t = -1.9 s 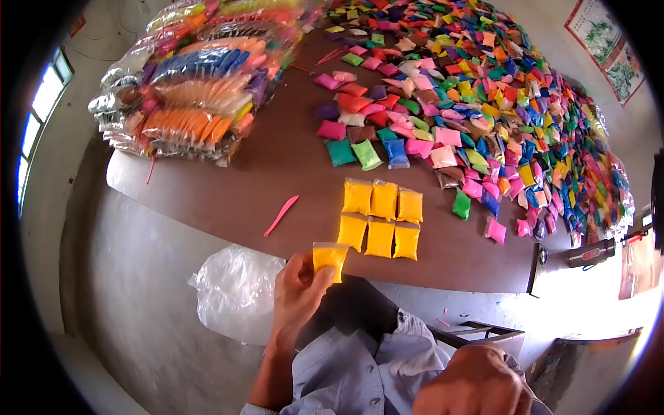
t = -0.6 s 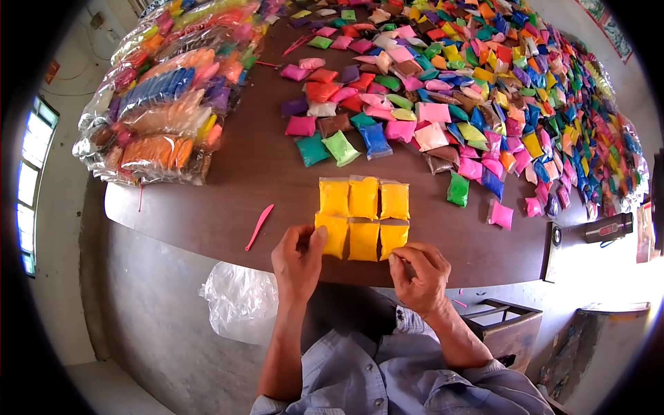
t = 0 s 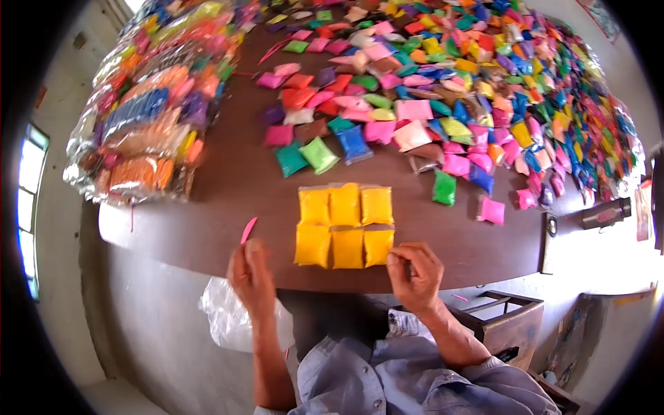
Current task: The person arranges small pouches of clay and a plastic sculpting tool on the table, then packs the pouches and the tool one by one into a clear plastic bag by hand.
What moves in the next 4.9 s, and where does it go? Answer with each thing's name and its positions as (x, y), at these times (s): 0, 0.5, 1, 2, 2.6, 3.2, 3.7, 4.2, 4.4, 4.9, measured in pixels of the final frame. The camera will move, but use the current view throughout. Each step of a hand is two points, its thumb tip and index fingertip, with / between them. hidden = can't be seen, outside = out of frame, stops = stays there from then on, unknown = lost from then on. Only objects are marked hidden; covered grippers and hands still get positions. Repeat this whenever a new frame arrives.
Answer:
yellow clay pouch: (466, 65) (466, 65) (466, 65) (466, 65) (466, 62) (480, 152) (429, 280) (422, 295) stops
left hand: (250, 244)/(259, 244) (203, 233)/(197, 227) (198, 238)/(193, 229) (201, 240)/(195, 233) (200, 239)/(196, 233) (200, 236)/(195, 232) (407, 304)/(394, 284) (414, 306)/(411, 293) stops
right hand: (392, 256)/(395, 252) (391, 258)/(396, 252) (392, 260)/(397, 254) (482, 73)/(481, 75) (475, 64)/(475, 65) (494, 160)/(497, 154) (445, 287)/(451, 275) (433, 295)/(428, 290) (440, 296)/(433, 295) (437, 302)/(434, 294)

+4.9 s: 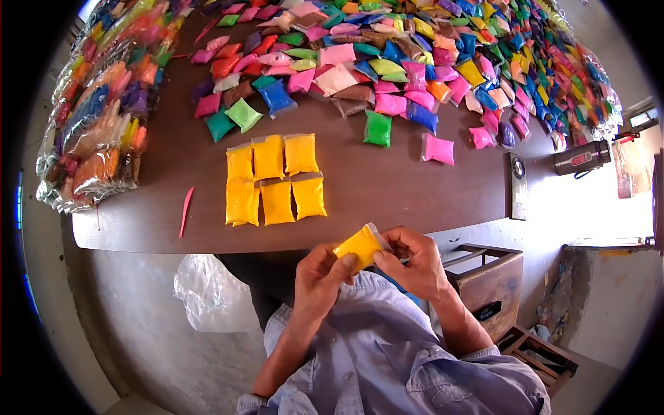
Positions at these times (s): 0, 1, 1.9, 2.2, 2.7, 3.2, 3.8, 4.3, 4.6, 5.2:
yellow clay pouch: (361, 247) (366, 245) (374, 243) (367, 246) (370, 242) (373, 244) (374, 249) stops
left hand: (349, 257)/(351, 246) (355, 261)/(352, 245) (362, 268)/(366, 253) (367, 264)/(367, 249) (371, 259)/(370, 245) (361, 258)/(358, 246) (359, 265)/(358, 248) (359, 265)/(358, 252) (363, 266)/(361, 252) (379, 274)/(369, 255)
right hand: (380, 253)/(377, 244) (386, 257)/(384, 248) (391, 246)/(388, 241) (386, 249)/(384, 243) (387, 246)/(385, 241) (388, 246)/(386, 241) (389, 250)/(389, 244) (391, 249)/(391, 244) (393, 247)/(392, 243) (389, 242)/(384, 246)

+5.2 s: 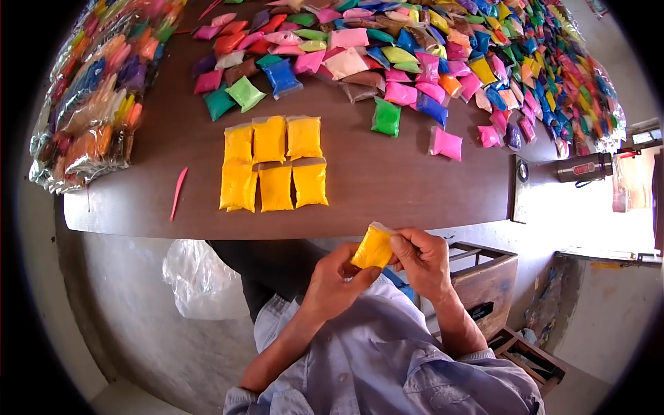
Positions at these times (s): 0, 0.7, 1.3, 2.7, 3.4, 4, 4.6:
yellow clay pouch: (375, 247) (383, 242) (386, 193) (378, 187) (372, 186) (372, 184) (407, 217)
pink plastic sculpting tool: (178, 193) (178, 193) (171, 199) (159, 188) (155, 190) (198, 188) (388, 213)
left hand: (380, 270)/(370, 249) (375, 271)/(373, 263) (172, 204)/(164, 203) (155, 193)/(153, 197) (149, 195)/(149, 196) (186, 196)/(182, 190) (383, 219)/(388, 210)
right hand: (393, 237)/(387, 240) (388, 246)/(383, 233) (386, 190)/(395, 195) (387, 184)/(392, 170) (382, 189)/(390, 174) (367, 201)/(381, 182) (399, 232)/(413, 219)

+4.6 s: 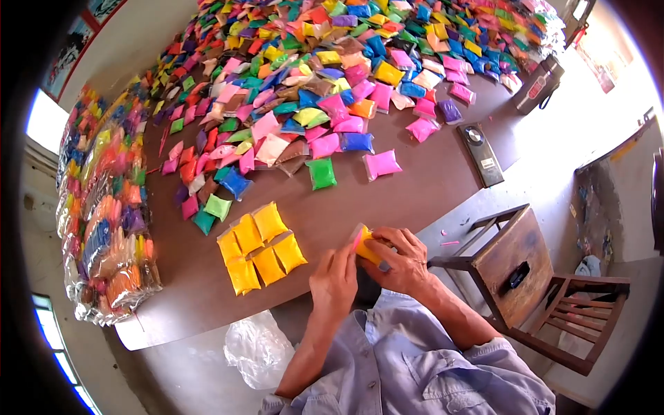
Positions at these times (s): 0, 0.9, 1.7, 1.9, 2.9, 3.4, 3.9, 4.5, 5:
pink plastic sculpting tool: (353, 248) (347, 227) (357, 235) (359, 239) (349, 229) (348, 231) (346, 233) (343, 243) (339, 252)
left hand: (350, 255)/(349, 246) (347, 232)/(347, 229) (350, 245)/(354, 237) (352, 247)/(356, 241) (349, 237)/(349, 237) (359, 250)/(357, 250) (348, 237)/(347, 236) (355, 257)/(351, 259) (338, 258)/(334, 256)
right hand: (369, 258)/(369, 245) (370, 260)/(371, 248) (369, 261)/(367, 244) (368, 261)/(364, 244) (369, 262)/(366, 247) (368, 263)/(373, 250) (372, 266)/(373, 254) (374, 264)/(373, 253) (389, 251)/(386, 250)

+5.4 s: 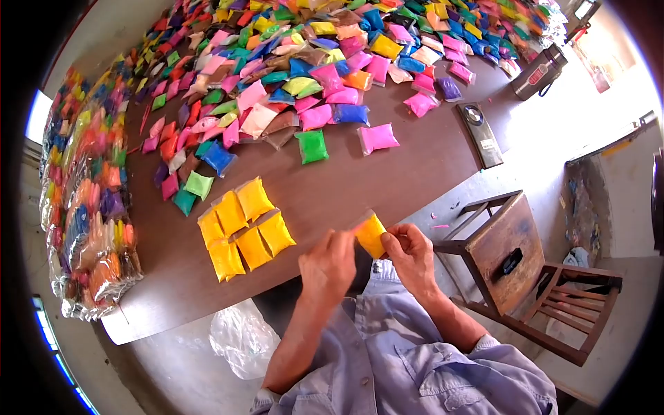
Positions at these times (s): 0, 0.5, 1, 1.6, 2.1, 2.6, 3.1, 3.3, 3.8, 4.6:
yellow clay pouch: (371, 234) (371, 237) (371, 235) (370, 232) (373, 236) (373, 238) (326, 243) (303, 247) (344, 213) (339, 210)
pink plastic sculpting tool: (352, 232) (352, 218) (353, 228) (361, 244) (371, 232) (359, 223) (190, 266) (187, 273) (188, 267) (188, 268)
left hand: (351, 239)/(348, 239) (351, 221)/(348, 224) (350, 238)/(348, 240) (362, 251)/(358, 252) (365, 237)/(362, 239) (359, 231)/(356, 231) (191, 268)/(192, 268) (185, 275)/(186, 275) (186, 270)/(187, 270) (187, 270)/(188, 270)
right hand: (386, 234)/(386, 234) (385, 235)/(387, 233) (385, 235)/(387, 234) (385, 236)/(385, 235) (382, 239)/(385, 234) (383, 241)/(390, 232) (346, 247)/(347, 239) (319, 251)/(321, 245) (361, 218)/(360, 204) (279, 295)/(264, 275)

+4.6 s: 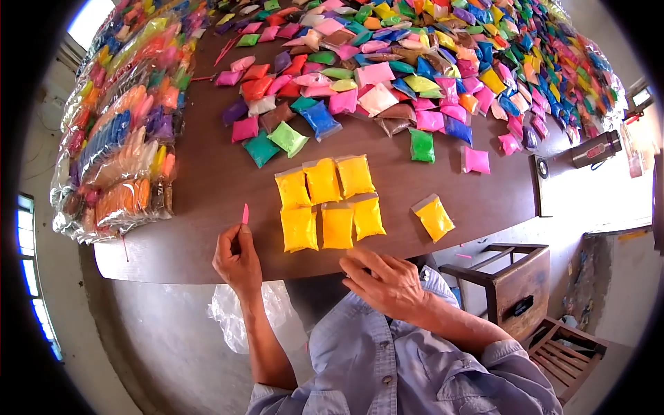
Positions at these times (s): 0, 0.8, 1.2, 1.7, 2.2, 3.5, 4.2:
pink plastic sculpting tool: (244, 225) (230, 230) (442, 244) (478, 227) (480, 211) (233, 225) (235, 226)
yellow clay pouch: (337, 227) (383, 265) (461, 243) (477, 245) (482, 243) (339, 228) (334, 224)
left hand: (243, 227)/(242, 228) (230, 234)/(230, 233) (434, 247)/(431, 245) (473, 231)/(473, 230) (477, 219)/(477, 219) (230, 227)/(231, 228) (233, 229)/(231, 229)
right hand: (349, 281)/(346, 257) (396, 288)/(389, 277) (464, 263)/(465, 254) (476, 261)/(480, 250) (480, 263)/(486, 254) (353, 249)/(341, 240) (379, 245)/(379, 232)

